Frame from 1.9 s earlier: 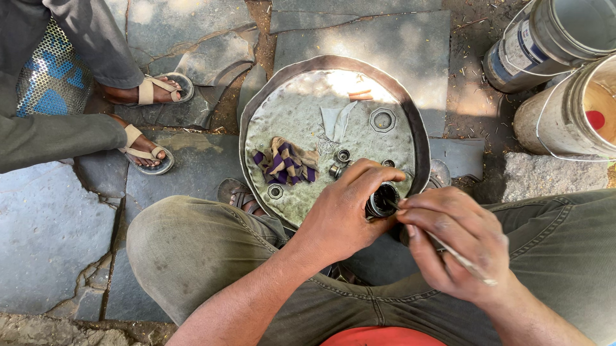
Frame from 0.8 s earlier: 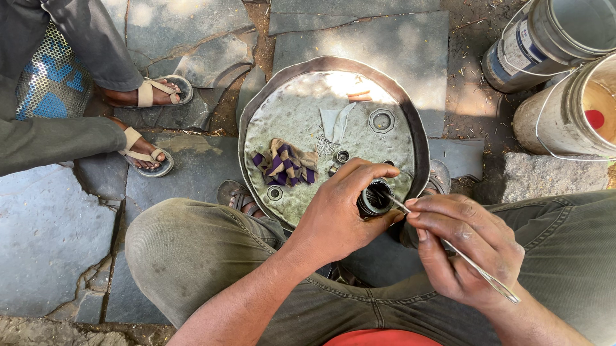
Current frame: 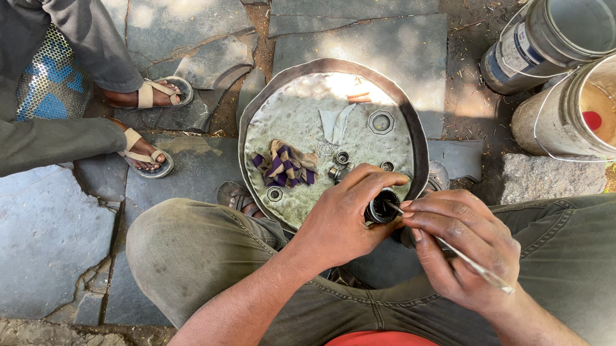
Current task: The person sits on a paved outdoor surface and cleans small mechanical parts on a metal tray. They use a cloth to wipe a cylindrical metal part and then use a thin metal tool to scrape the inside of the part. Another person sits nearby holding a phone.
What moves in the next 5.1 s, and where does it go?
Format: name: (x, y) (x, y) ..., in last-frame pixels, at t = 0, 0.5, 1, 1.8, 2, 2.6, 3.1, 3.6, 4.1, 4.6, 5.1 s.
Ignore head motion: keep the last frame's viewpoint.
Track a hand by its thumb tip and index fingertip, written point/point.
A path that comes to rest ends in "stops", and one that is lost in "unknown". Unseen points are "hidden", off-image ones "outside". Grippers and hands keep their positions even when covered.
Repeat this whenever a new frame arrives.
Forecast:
thin metal scraping tool: (449, 246) (444, 259) (437, 253) (444, 247) (450, 248) (442, 248) (441, 243) (446, 250) (442, 239) (450, 243) (441, 248)
right hand: (412, 225)/(408, 215) (417, 232)/(413, 222) (413, 229)/(407, 218) (413, 226)/(409, 216) (414, 228)/(408, 220) (416, 227)/(410, 218) (417, 221)/(410, 211) (417, 229)/(412, 222) (412, 224)/(414, 217) (418, 222)/(423, 218) (414, 226)/(414, 218)

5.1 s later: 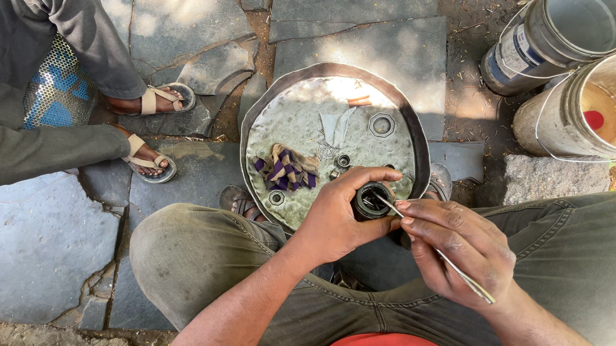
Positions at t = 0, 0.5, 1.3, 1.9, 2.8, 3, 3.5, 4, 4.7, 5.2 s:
black cylindrical metal part: (373, 201) (373, 202) (382, 212) (383, 207) (377, 196) (377, 195) (377, 196) (380, 198) (382, 200) (376, 197)
thin metal scraping tool: (436, 249) (433, 246) (436, 241) (444, 240) (442, 242) (439, 243) (448, 246) (447, 242) (441, 240) (440, 242)
right hand: (410, 228)/(409, 219) (410, 227)/(405, 219) (405, 224)/(404, 219) (413, 222)/(411, 216) (417, 220)/(417, 215) (416, 220)/(415, 215) (419, 226)/(421, 223) (417, 220)/(416, 218) (414, 221)/(412, 216) (417, 220)/(417, 213)

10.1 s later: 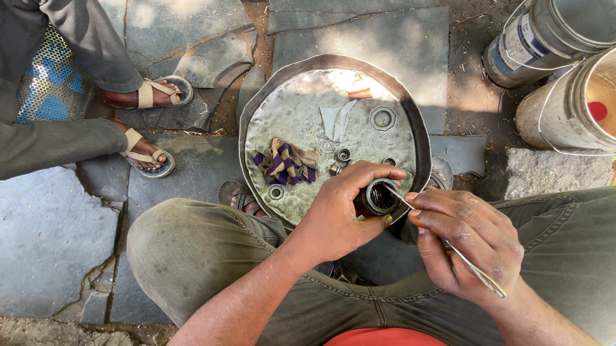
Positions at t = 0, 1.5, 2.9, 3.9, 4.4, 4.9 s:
thin metal scraping tool: (445, 240) (457, 239) (449, 243) (445, 244) (439, 241) (446, 244)

